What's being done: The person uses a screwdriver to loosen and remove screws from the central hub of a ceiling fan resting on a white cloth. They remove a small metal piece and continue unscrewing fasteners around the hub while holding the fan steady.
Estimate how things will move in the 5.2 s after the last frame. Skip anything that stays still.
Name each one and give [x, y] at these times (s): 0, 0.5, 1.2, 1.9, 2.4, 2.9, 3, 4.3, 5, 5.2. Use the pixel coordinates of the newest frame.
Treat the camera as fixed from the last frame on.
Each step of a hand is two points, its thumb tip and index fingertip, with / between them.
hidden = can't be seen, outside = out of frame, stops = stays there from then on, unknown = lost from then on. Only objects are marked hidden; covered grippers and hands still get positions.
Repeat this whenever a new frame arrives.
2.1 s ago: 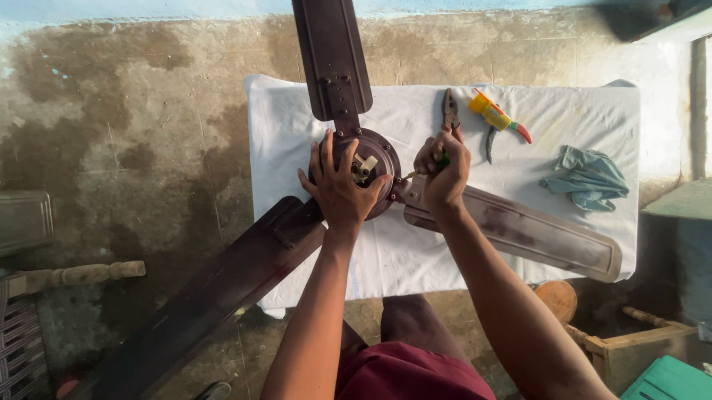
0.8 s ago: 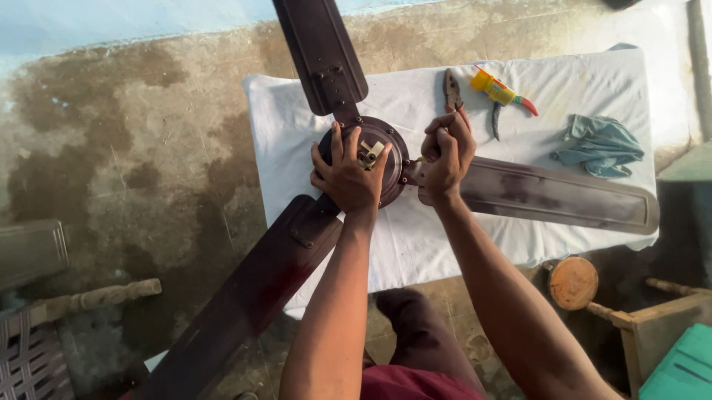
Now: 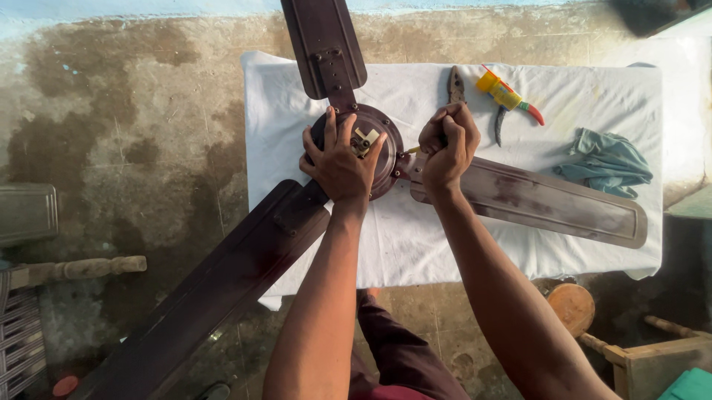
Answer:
right hand: [449, 121]/[438, 123] [440, 122]/[427, 143] [436, 120]/[436, 142] [452, 130]/[441, 154] [447, 125]/[436, 150] [445, 124]/[437, 149] [446, 124]/[436, 148] [448, 131]/[445, 156] [447, 132]/[443, 156] [448, 136]/[440, 159]

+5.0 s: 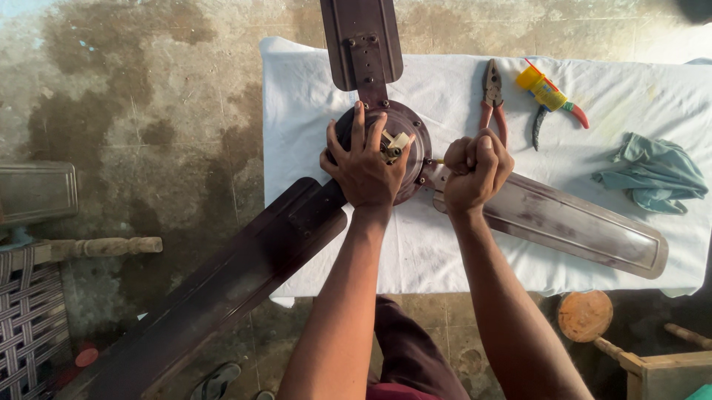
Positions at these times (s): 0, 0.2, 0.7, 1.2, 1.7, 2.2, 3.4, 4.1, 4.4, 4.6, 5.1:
green-handled screwdriver: [451, 162] [451, 163] [450, 165] [449, 165] [441, 165] [445, 160] [470, 151] [473, 149] [468, 153] [469, 155] [470, 162]
left hand: [409, 141]/[382, 119] [409, 140]/[382, 119] [410, 141]/[381, 120] [409, 140]/[381, 120] [407, 139]/[381, 118] [411, 137]/[383, 115] [418, 146]/[386, 113] [430, 172]/[396, 105] stops
right hand: [487, 139]/[479, 165] [488, 144]/[476, 168] [489, 150]/[475, 172] [492, 148]/[475, 170] [473, 142]/[464, 168] [479, 133]/[472, 159] [459, 145]/[484, 165] [461, 147]/[482, 156] [453, 152]/[479, 164] [458, 151]/[480, 162] [465, 160]/[488, 173]

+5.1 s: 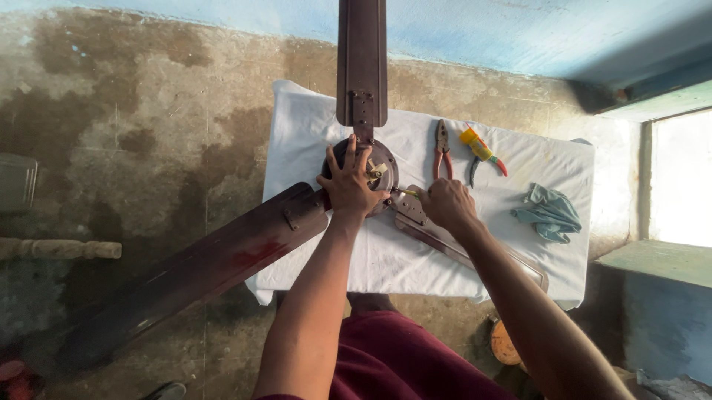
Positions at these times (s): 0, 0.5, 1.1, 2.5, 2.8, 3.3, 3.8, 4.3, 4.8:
right hand: [415, 192]/[430, 203] [413, 190]/[416, 192] [410, 194]/[412, 195] [413, 191]/[423, 193] [411, 189]/[424, 190] [414, 186]/[431, 193] [415, 187]/[426, 189] [412, 197]/[410, 197] [412, 201]/[407, 203]

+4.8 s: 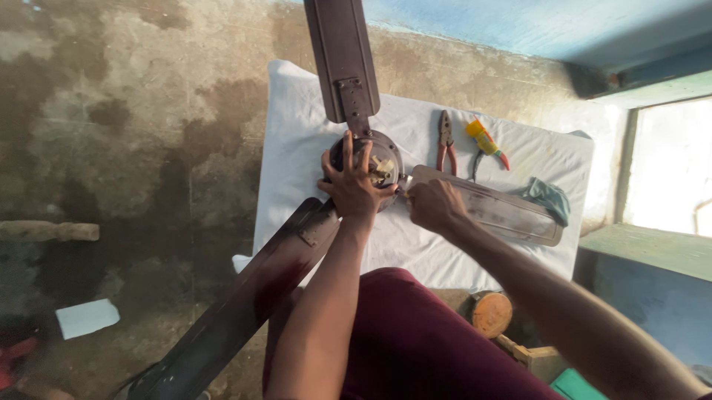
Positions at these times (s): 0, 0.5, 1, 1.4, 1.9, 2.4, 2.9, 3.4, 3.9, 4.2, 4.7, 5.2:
green-handled screwdriver: [409, 194] [415, 196] [416, 196] [414, 194] [413, 193] [417, 190] [415, 186] [417, 188] [419, 190] [414, 187] [428, 185] [423, 185]
right hand: [417, 203]/[411, 204] [421, 198]/[428, 200] [426, 196]/[426, 191] [414, 197]/[418, 195] [412, 196]/[418, 197] [420, 195]/[424, 198] [415, 194]/[420, 195] [412, 196]/[410, 194] [416, 199]/[409, 197] [415, 197]/[413, 196] [428, 185]/[434, 187] [425, 181]/[436, 188]

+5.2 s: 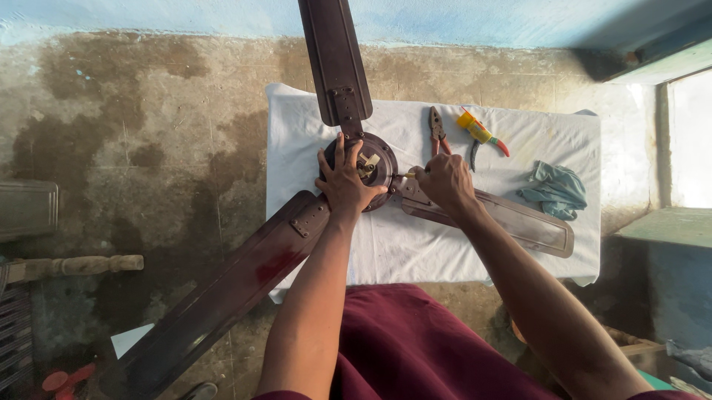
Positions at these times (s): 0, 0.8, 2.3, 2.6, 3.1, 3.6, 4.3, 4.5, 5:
right hand: [416, 171]/[429, 176] [416, 168]/[428, 172] [408, 174]/[418, 177] [406, 176]/[425, 175] [410, 173]/[418, 172] [412, 178]/[421, 175] [405, 179]/[417, 181] [400, 179]/[406, 181] [402, 166]/[418, 174]

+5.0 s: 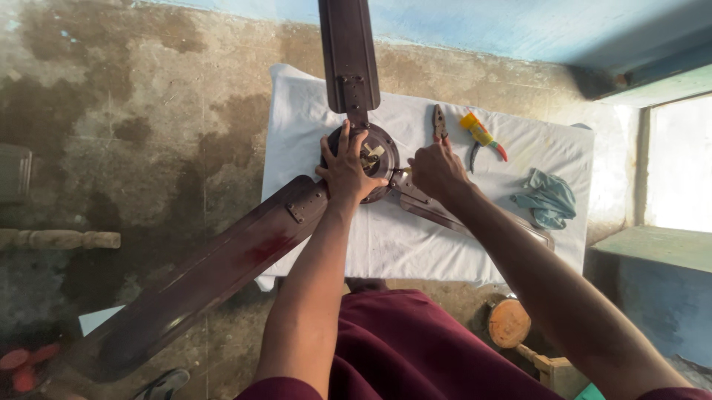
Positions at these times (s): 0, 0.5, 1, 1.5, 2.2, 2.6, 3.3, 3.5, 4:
right hand: [406, 160]/[421, 169] [409, 168]/[414, 165] [412, 167]/[413, 165] [407, 166]/[410, 161] [407, 162]/[415, 166] [410, 161]/[418, 162] [408, 162]/[421, 164] [408, 163]/[415, 154] [407, 162]/[423, 159]

